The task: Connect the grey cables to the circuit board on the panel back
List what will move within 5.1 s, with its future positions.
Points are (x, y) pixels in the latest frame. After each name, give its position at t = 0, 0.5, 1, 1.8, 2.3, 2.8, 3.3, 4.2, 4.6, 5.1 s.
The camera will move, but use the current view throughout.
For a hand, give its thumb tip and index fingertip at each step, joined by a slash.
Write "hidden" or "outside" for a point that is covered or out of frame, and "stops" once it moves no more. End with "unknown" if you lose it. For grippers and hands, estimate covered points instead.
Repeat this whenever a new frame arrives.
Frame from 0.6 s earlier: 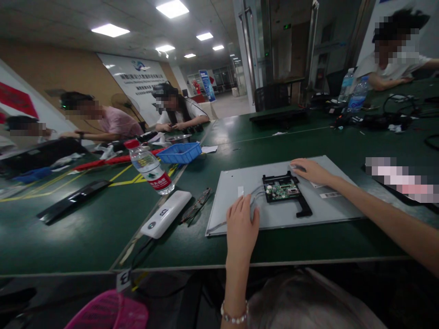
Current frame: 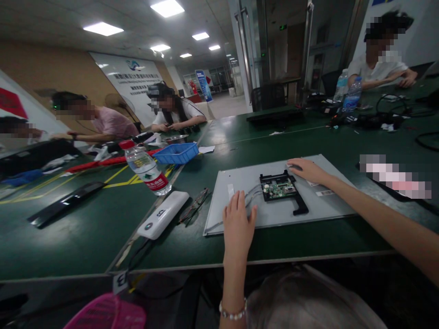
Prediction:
left hand: (253, 208)/(245, 194) (251, 206)/(245, 193) (263, 170)/(264, 166) (264, 177)/(268, 175) stops
right hand: (291, 169)/(286, 164) (292, 169)/(287, 165) (292, 169)/(286, 165) (293, 165)/(291, 166) (293, 162)/(288, 162) (282, 168)/(278, 166) (281, 174)/(278, 176) (284, 173)/(278, 171) (318, 181)/(312, 176) (318, 180)/(315, 181)

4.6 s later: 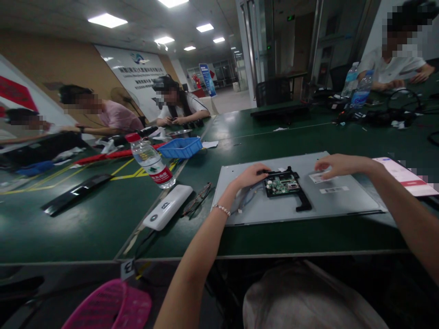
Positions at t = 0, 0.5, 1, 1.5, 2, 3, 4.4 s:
long white tape strip: hidden hidden (236, 185) (236, 185) (236, 185) (236, 185) (251, 197)
left hand: (267, 175)/(272, 172) (268, 175)/(272, 168) (297, 191)/(306, 184) (298, 195)/(302, 188) (297, 195)/(302, 187) (242, 174)/(243, 170) (244, 194)/(245, 195)
right hand: (322, 178)/(315, 173) (322, 177)/(318, 177) (307, 181)/(302, 181) (305, 185)/(301, 185) (307, 184)/(302, 187) (303, 176)/(303, 180) (269, 215)/(251, 200)

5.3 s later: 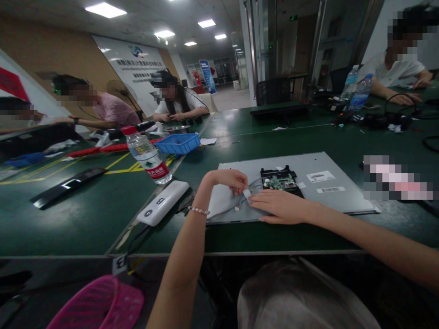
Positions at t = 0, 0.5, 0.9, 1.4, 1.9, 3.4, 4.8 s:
left hand: (244, 191)/(245, 192) (248, 196)/(244, 191) (243, 189)/(240, 189) (246, 175)/(243, 177) (240, 191)/(244, 188) (260, 171)/(263, 169) (266, 174)/(268, 169)
right hand: (261, 221)/(249, 207) (262, 230)/(250, 210) (262, 227)/(252, 215) (265, 219)/(255, 213) (301, 164)/(297, 166) (285, 171)/(279, 167) (300, 160)/(296, 161)

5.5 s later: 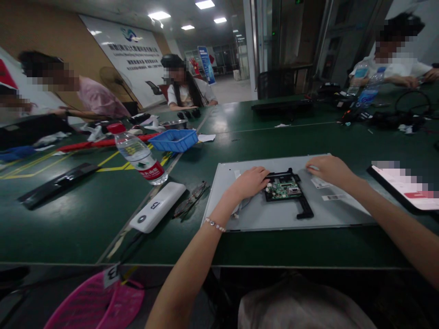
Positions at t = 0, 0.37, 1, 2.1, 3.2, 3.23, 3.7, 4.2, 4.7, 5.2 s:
long white tape strip: hidden hidden hidden hidden (243, 186) (244, 186) (248, 196) hidden hidden hidden
left hand: (269, 180)/(271, 173) (269, 180)/(271, 171) (269, 181)/(272, 173) (269, 181)/(272, 173) (240, 179)/(241, 180) (241, 179)/(241, 180) (243, 186)/(242, 186) (253, 202)/(252, 201) (252, 204)/(252, 201) (274, 183)/(277, 183)
right hand: (309, 169)/(306, 169) (310, 175)/(304, 171) (303, 168)/(299, 167) (288, 171)/(282, 172) (294, 172)/(286, 173) (294, 172)/(287, 173) (289, 176)/(282, 176) (309, 171)/(303, 170) (326, 180)/(321, 174) (319, 181)/(314, 178)

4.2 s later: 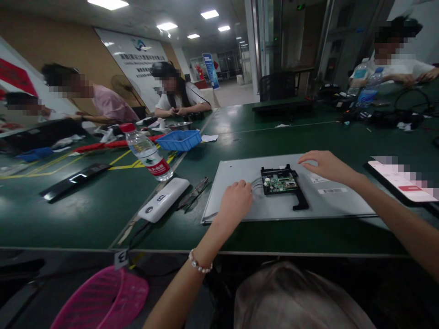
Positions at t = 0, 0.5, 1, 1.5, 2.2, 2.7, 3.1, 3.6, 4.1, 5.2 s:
small white tape piece: hidden hidden hidden (303, 183) (303, 185) (303, 186) (302, 183) (302, 182) (312, 177) (283, 164)
left hand: (250, 194)/(250, 194) (250, 196)/(250, 194) (269, 176)/(273, 176) (289, 180)/(301, 179) (289, 184)/(302, 185) (288, 185)/(301, 185) (287, 183)/(298, 180) (270, 168)/(278, 162) (269, 169)/(271, 170) (269, 174)/(270, 175)
right hand: (303, 165)/(298, 165) (321, 175)/(317, 170) (315, 175)/(310, 173) (304, 181)/(298, 179) (301, 182)/(293, 174) (304, 185)/(300, 183) (307, 180)/(304, 180) (305, 182)/(300, 179) (313, 175)/(312, 175) (281, 169)/(277, 167)

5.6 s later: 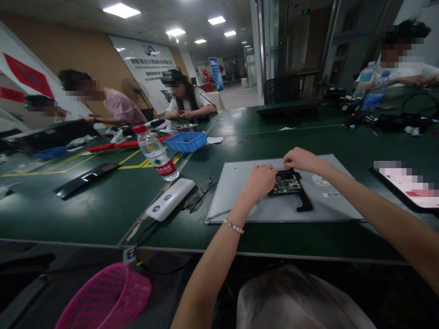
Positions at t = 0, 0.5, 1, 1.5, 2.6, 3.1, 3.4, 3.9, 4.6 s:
long white tape strip: (250, 190) (250, 190) (250, 191) (249, 193) (237, 185) (238, 183) stops
left hand: (274, 176)/(275, 177) (256, 172)/(256, 169) (240, 183)/(244, 183) (241, 186)/(245, 185) (233, 176)/(237, 177) (256, 169)/(260, 165) (275, 173)/(271, 161) (281, 192)/(273, 167) (282, 193)/(273, 168)
right hand: (285, 164)/(285, 167) (288, 167)/(286, 168) (298, 171)/(292, 172) (315, 169)/(306, 163) (322, 176)/(314, 170) (318, 176)/(312, 176) (319, 172)/(314, 172) (285, 165)/(284, 164) (287, 168)/(286, 166)

